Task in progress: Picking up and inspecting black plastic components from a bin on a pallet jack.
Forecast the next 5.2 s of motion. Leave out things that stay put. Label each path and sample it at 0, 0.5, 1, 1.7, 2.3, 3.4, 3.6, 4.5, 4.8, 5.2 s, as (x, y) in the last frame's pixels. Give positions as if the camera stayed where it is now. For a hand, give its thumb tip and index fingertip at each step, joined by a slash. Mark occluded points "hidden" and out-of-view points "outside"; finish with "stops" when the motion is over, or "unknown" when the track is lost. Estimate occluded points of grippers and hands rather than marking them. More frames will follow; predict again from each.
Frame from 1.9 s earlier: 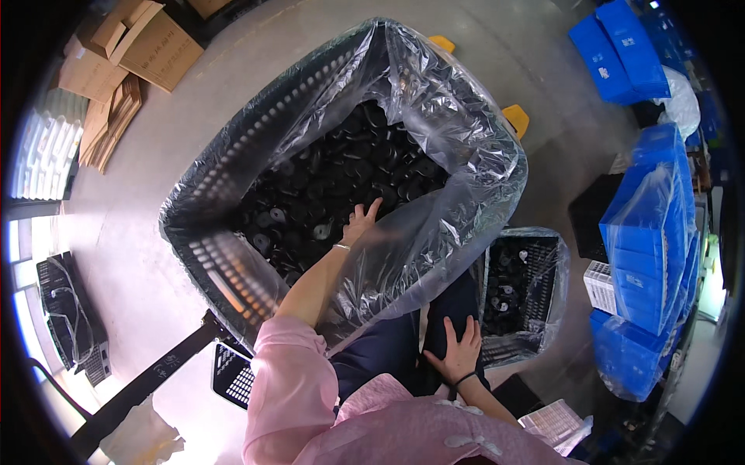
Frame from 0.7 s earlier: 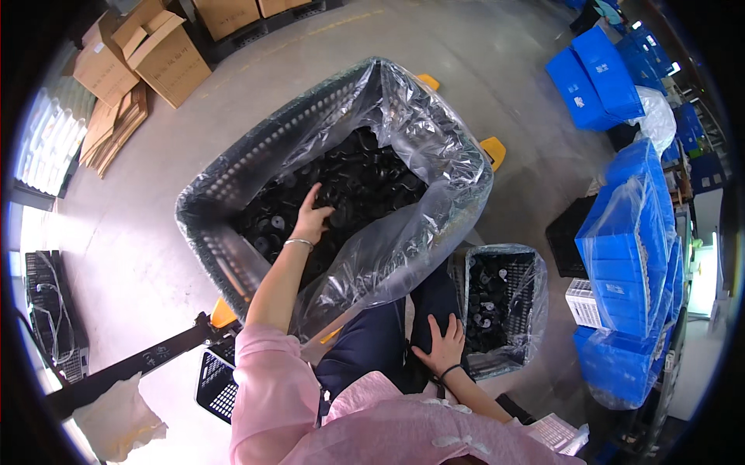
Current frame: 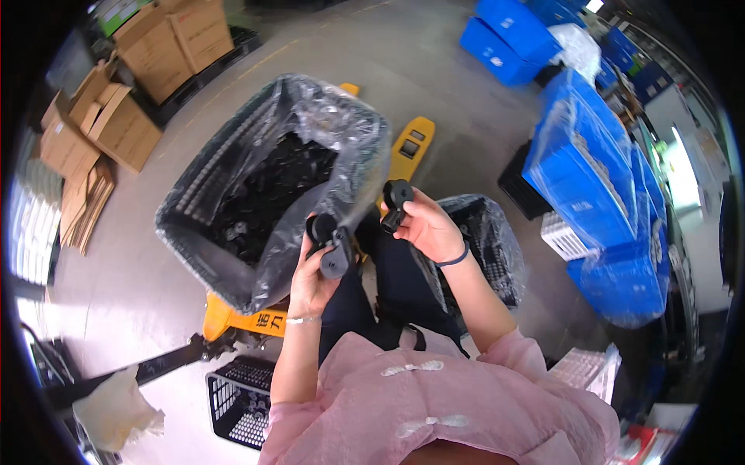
black plastic component: (396, 203) (477, 226) hidden hidden hidden hidden hidden hidden hidden hidden
black plastic component: (336, 255) (359, 280) (384, 270) (430, 247) hidden hidden hidden hidden hidden hidden
black plastic component: (320, 230) (348, 253) (364, 245) (344, 243) (394, 254) (405, 275) (408, 263) hidden hidden hidden
left hand: (330, 252)/(315, 217) (353, 276)/(341, 243) (377, 264)/(354, 229) (351, 254)/(329, 228) (392, 266)/(384, 232) (398, 271)/(403, 256) (375, 265)/(384, 251) (265, 243)/(256, 223) (297, 243)/(281, 215) (292, 246)/(285, 231)
right hand: (405, 205)/(387, 188) (493, 228)/(469, 192) (441, 263)/(447, 226) (439, 260)/(444, 234) (436, 263)/(431, 235) (422, 286)/(413, 250) (418, 276)/(415, 248) (438, 295)/(449, 257) (394, 306)/(414, 265) (389, 299)/(412, 260)

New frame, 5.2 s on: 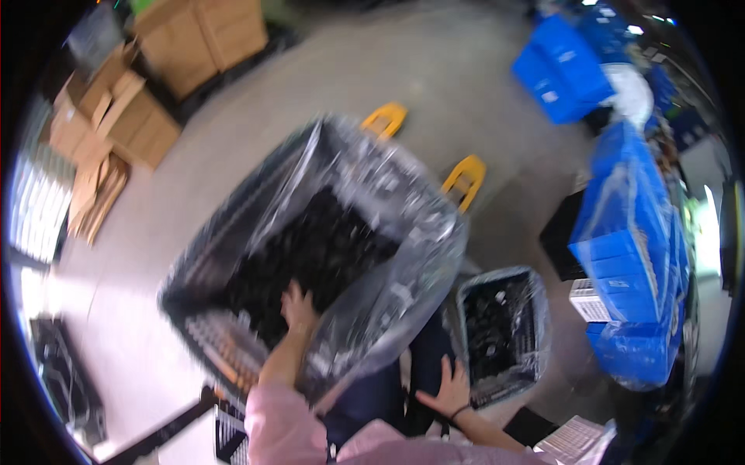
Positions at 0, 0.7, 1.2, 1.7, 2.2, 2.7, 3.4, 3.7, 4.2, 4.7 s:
black plastic component: hidden (310, 309) (455, 383) (486, 402) (471, 424) hidden hidden hidden hidden hidden
black plastic component: hidden (309, 325) (400, 389) (400, 402) (440, 418) hidden hidden hidden hidden hidden
black plastic component: hidden hidden hidden hidden hidden hidden hidden (288, 293) (465, 406) (459, 432)
black plastic component: hidden hidden hidden hidden hidden hidden hidden (299, 310) (400, 402) (406, 391)
left hand: (318, 309)/(311, 291) (287, 279)/(326, 293) (402, 394)/(406, 353) (399, 411)/(391, 380) (436, 430)/(429, 418) (283, 327)/(273, 298) (320, 321)/(312, 307) (308, 298)/(310, 286) (393, 396)/(422, 371) (386, 373)/(425, 374)
right hand: (419, 394)/(449, 357) (410, 372)/(426, 330) (449, 405)/(441, 378) (468, 418)/(477, 395) (458, 436)/(469, 418) (513, 364)/(530, 342) (469, 383)/(474, 364) (466, 368)/(470, 344) (466, 410)/(479, 403) (461, 432)/(470, 414)

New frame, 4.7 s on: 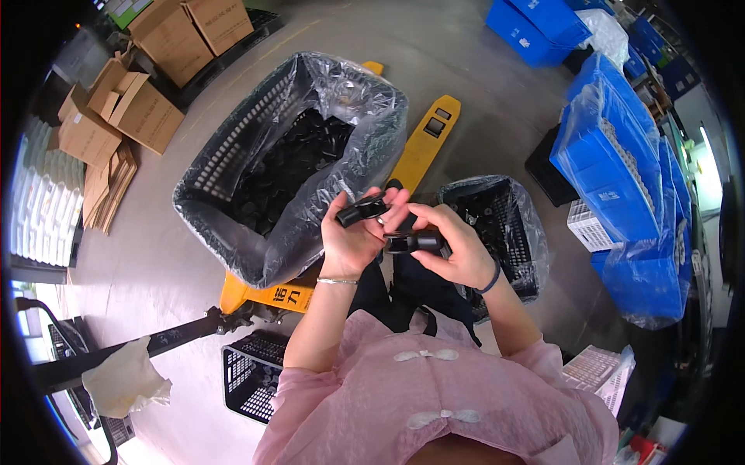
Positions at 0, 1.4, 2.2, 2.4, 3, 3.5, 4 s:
left hand: (342, 193)/(374, 186) (310, 204)/(293, 185) (315, 227)/(315, 221) (309, 210)/(309, 205) (309, 180)/(310, 175) (303, 169)/(303, 164) (303, 184)/(303, 179)
right hand: (421, 251)/(414, 205) (472, 291)/(480, 261) (449, 289)/(455, 275) (447, 288)/(451, 277) (444, 285)/(444, 282) stops

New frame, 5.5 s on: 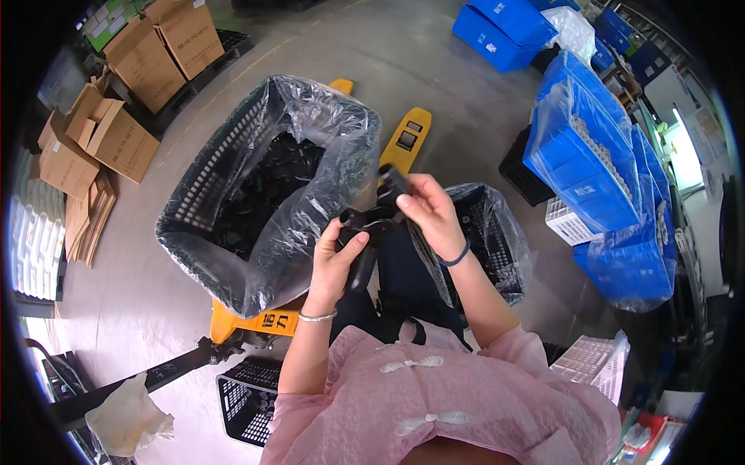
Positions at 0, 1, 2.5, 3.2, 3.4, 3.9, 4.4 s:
black plastic component: (363, 221) (382, 239) (466, 253) (463, 264) (507, 257) hidden hidden
black plastic component: (360, 263) (373, 276) (388, 243) (431, 257) (496, 245) hidden hidden
left hand: (365, 235)/(360, 217) (381, 255)/(377, 237) (386, 250)/(381, 228) (423, 269)/(420, 243) (346, 212)/(340, 191) (327, 181)/(305, 164) (325, 187)/(315, 173)
right hand: (398, 203)/(398, 183) (478, 242)/(487, 212) (464, 266)/(469, 242) (461, 281)/(463, 258) (497, 272)/(499, 250) (384, 291)/(395, 252) (380, 286)/(388, 254)

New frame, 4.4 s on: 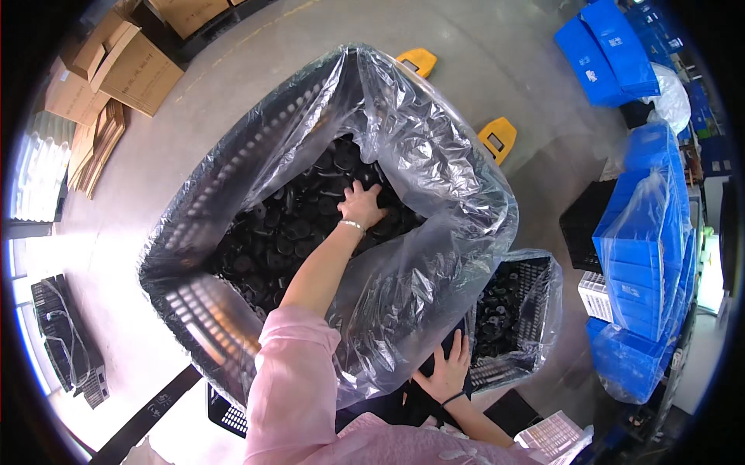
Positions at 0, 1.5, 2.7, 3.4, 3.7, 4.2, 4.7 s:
black plastic component: hidden (501, 439) (478, 432) hidden hidden hidden hidden
black plastic component: hidden (422, 409) (479, 419) hidden hidden hidden hidden
black plastic component: hidden (393, 433) (419, 447) (460, 413) (497, 385) hidden hidden
left hand: (381, 214)/(372, 187) (413, 418)/(414, 392) (459, 424)/(471, 417) (416, 385)/(439, 378) (294, 308)/(302, 299) (321, 251)/(321, 226) (325, 268)/(325, 249)
right hand: (414, 368)/(436, 338) (498, 444)/(520, 436) (489, 442)/(493, 404) (468, 431)/(475, 410) (505, 400)/(513, 382) (419, 385)/(456, 351) (419, 382)/(455, 349)

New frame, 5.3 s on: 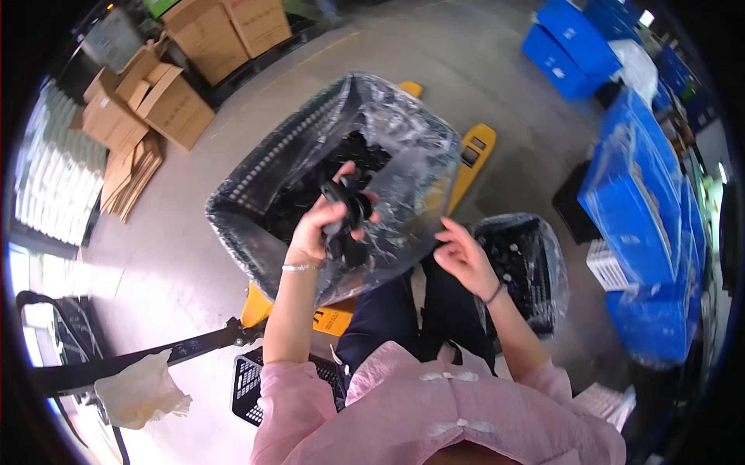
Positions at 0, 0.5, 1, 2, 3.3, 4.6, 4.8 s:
black plastic component: (353, 202) (444, 281) (485, 275) hidden hidden hidden hidden
black plastic component: (336, 195) (419, 284) (416, 281) (498, 302) hidden hidden hidden
black plastic component: (338, 235) (406, 307) (407, 296) (435, 318) (456, 305) (534, 282) hidden
black plastic component: (353, 251) (420, 331) (424, 319) (429, 344) (443, 333) (533, 302) hidden
left hand: (342, 208)/(354, 168) (421, 278)/(446, 249) (411, 259)/(420, 268) (452, 299)/(456, 306) (441, 304)/(455, 308) (375, 226)/(375, 220) (306, 215)/(300, 208)
right hand: (438, 260)/(444, 225) (459, 286)/(453, 258) (493, 288)/(501, 267) (491, 305)/(498, 290) (468, 319)/(471, 296) (522, 311)/(528, 291) (523, 318)/(532, 289)

